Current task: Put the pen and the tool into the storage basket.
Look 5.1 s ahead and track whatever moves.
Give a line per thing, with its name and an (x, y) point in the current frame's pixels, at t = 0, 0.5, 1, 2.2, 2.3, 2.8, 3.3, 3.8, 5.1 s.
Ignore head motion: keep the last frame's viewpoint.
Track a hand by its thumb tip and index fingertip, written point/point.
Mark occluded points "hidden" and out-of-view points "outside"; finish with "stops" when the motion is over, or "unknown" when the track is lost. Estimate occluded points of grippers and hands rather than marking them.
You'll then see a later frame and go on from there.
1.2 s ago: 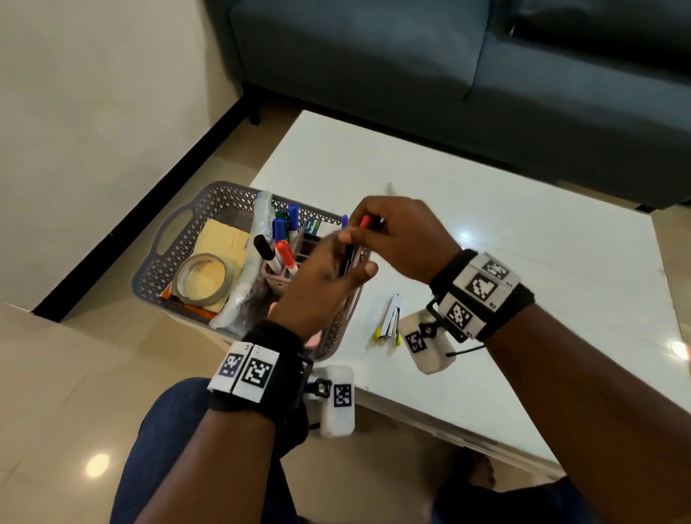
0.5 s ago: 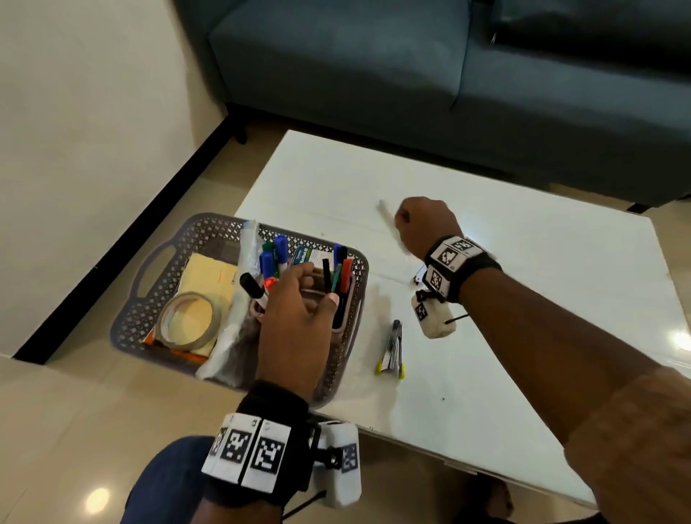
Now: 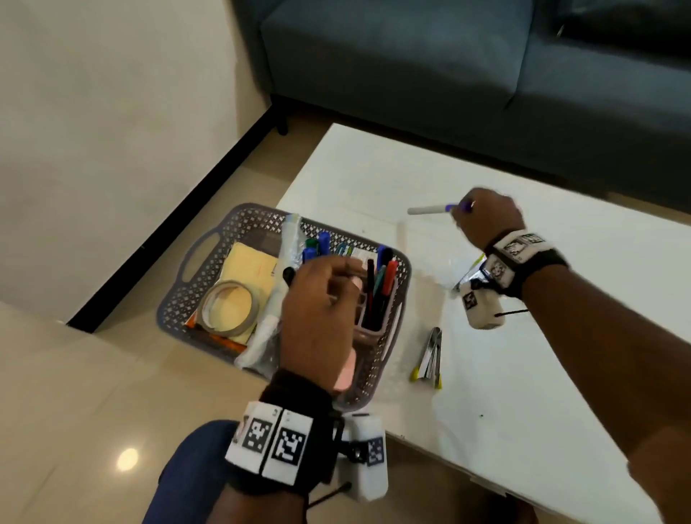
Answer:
white marker with blue cap: (441, 208) (349, 248) (333, 303) (327, 309) stops
small yellow and silver stapler: (430, 359) (430, 359) (430, 359) (461, 460) (464, 471) (286, 423) (246, 262) (260, 260) (260, 260)
small yellow and silver stapler: (470, 272) (470, 272) (470, 272) (552, 423) (544, 441) (400, 449) (410, 441) (422, 428) (254, 270)
left hand: (352, 276)/(358, 262) (361, 283)/(356, 245) (334, 296)/(332, 255) (478, 424)/(477, 436) (461, 428)/(467, 449) (275, 447)/(281, 423) (238, 282)/(242, 255) (247, 238)/(247, 218) (260, 243)/(237, 254)
right hand: (454, 210)/(463, 214) (334, 259)/(352, 251) (516, 267)/(506, 264) (567, 427)/(558, 428) (552, 437)/(551, 433) (394, 460)/(406, 434) (414, 461)/(420, 422) (431, 449)/(430, 405) (414, 404)/(407, 400)

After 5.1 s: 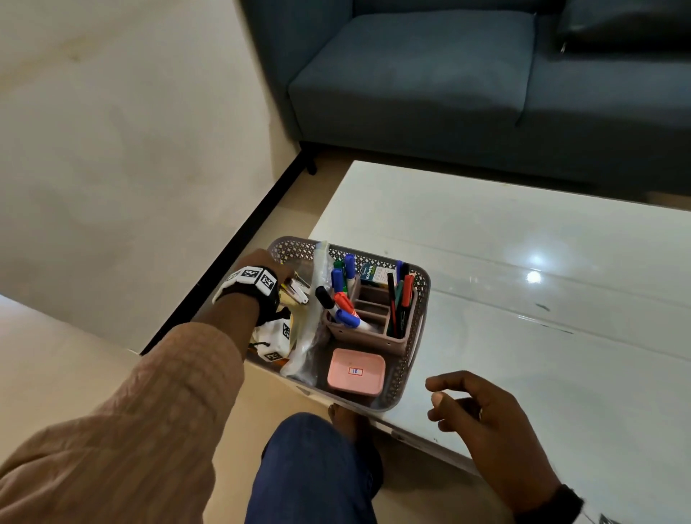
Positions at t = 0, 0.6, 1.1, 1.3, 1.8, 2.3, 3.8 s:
red-capped pen: (407, 295) (407, 296) (392, 221) (390, 216) (375, 195) (365, 147) (373, 130)
white marker with blue cap: (355, 322) (357, 325) (384, 265) (390, 259) (385, 230) (383, 173) (388, 153)
small yellow and silver stapler: (299, 285) (299, 282) (300, 302) (307, 306) (316, 295) (334, 245) (336, 220)
small yellow and silver stapler: (293, 293) (290, 292) (306, 308) (314, 312) (326, 299) (344, 241) (346, 216)
gray perforated storage basket: (333, 322) (327, 323) (347, 302) (353, 302) (354, 276) (361, 218) (366, 198)
left hand: (296, 268)/(278, 280) (239, 292)/(237, 289) (279, 338)/(288, 349) (292, 359)/(289, 356) (328, 342)/(322, 344) (358, 267)/(343, 279) (332, 268)/(346, 252)
right hand: (436, 396)/(428, 392) (396, 377)/(408, 370) (454, 281)/(456, 262) (422, 314)/(436, 281) (421, 283)/(439, 243) (406, 250)/(424, 216) (390, 250)/(392, 248)

